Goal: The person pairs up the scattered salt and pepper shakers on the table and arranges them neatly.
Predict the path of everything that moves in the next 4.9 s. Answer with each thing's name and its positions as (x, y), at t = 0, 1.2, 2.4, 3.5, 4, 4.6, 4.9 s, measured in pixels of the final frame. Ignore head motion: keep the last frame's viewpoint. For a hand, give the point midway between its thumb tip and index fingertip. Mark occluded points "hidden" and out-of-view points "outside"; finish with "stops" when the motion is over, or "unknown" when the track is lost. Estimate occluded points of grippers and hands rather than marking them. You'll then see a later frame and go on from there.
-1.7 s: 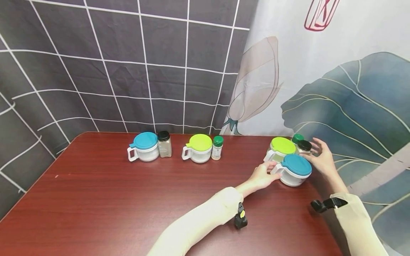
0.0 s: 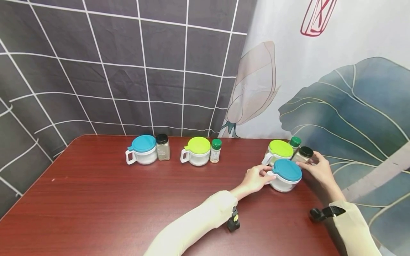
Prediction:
white seasoning pot with blue lid: (284, 176) (280, 176) (269, 174) (259, 176) (251, 174) (241, 175) (236, 174)
glass shaker with black cap: (302, 156) (301, 159) (298, 163) (292, 164) (285, 164) (277, 163) (272, 163)
left hand: (278, 174) (270, 172) (260, 168) (249, 170) (241, 168) (231, 169) (226, 169)
right hand: (307, 157) (307, 158) (304, 160) (297, 160) (290, 161) (282, 160) (277, 160)

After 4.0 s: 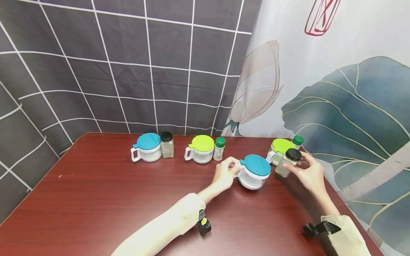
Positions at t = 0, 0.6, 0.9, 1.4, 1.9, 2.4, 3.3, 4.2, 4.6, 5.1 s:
white seasoning pot with blue lid: (254, 171) (245, 172) (240, 171) (235, 170) (228, 170) (224, 170) (216, 173) (203, 173) (199, 172) (190, 172)
glass shaker with black cap: (288, 162) (280, 161) (275, 161) (268, 162) (261, 162) (257, 161) (243, 165) (230, 169) (227, 169) (219, 167)
left hand: (244, 166) (234, 167) (230, 166) (224, 166) (217, 166) (212, 167) (204, 170) (192, 170) (187, 170) (179, 169)
right hand: (293, 159) (285, 158) (280, 158) (272, 159) (265, 159) (260, 159) (246, 163) (233, 166) (229, 166) (220, 163)

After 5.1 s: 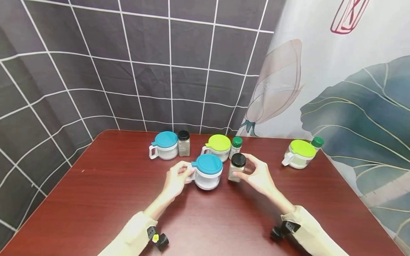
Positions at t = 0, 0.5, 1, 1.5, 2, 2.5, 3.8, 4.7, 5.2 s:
white seasoning pot with blue lid: (208, 171) (199, 170) (192, 169) (184, 169) (178, 168) (172, 168) (166, 166) stops
glass shaker with black cap: (237, 167) (227, 166) (220, 164) (213, 164) (206, 163) (202, 163) (191, 162) stops
left hand: (196, 168) (187, 167) (180, 168) (172, 168) (165, 168) (159, 168) (152, 167) stops
right hand: (238, 164) (230, 162) (222, 162) (214, 162) (208, 160) (204, 159) (193, 158) (192, 162) (191, 162)

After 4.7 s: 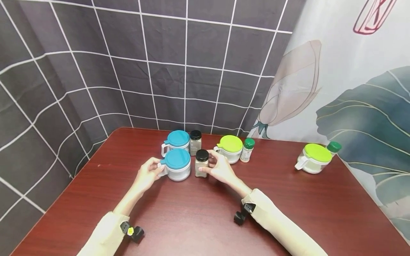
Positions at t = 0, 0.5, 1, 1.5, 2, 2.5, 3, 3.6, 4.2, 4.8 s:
left hand: (165, 166) (165, 166) (166, 165) (165, 164) (164, 162) (163, 163) (163, 164) (162, 164) (161, 160) (159, 156)

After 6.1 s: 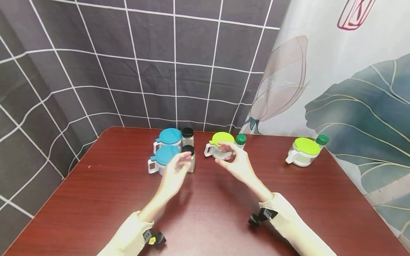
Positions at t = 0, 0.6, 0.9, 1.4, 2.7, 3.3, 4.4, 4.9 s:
left hand: (192, 159) (212, 160) (219, 159) (226, 155) (248, 155) (259, 155) (270, 158) (274, 157)
right hand: (220, 152) (234, 154) (241, 156) (250, 155) (282, 150) (290, 148) (308, 145) (314, 144)

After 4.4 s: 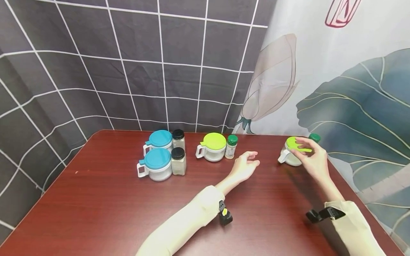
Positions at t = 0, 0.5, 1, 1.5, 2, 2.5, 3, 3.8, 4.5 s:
left hand: (262, 158) (266, 157) (271, 154) (274, 155) (278, 154) (280, 154) (284, 153) (288, 158) (287, 162)
right hand: (299, 145) (305, 143) (309, 142) (317, 143) (322, 140) (326, 137) (325, 135) (322, 138) (317, 141)

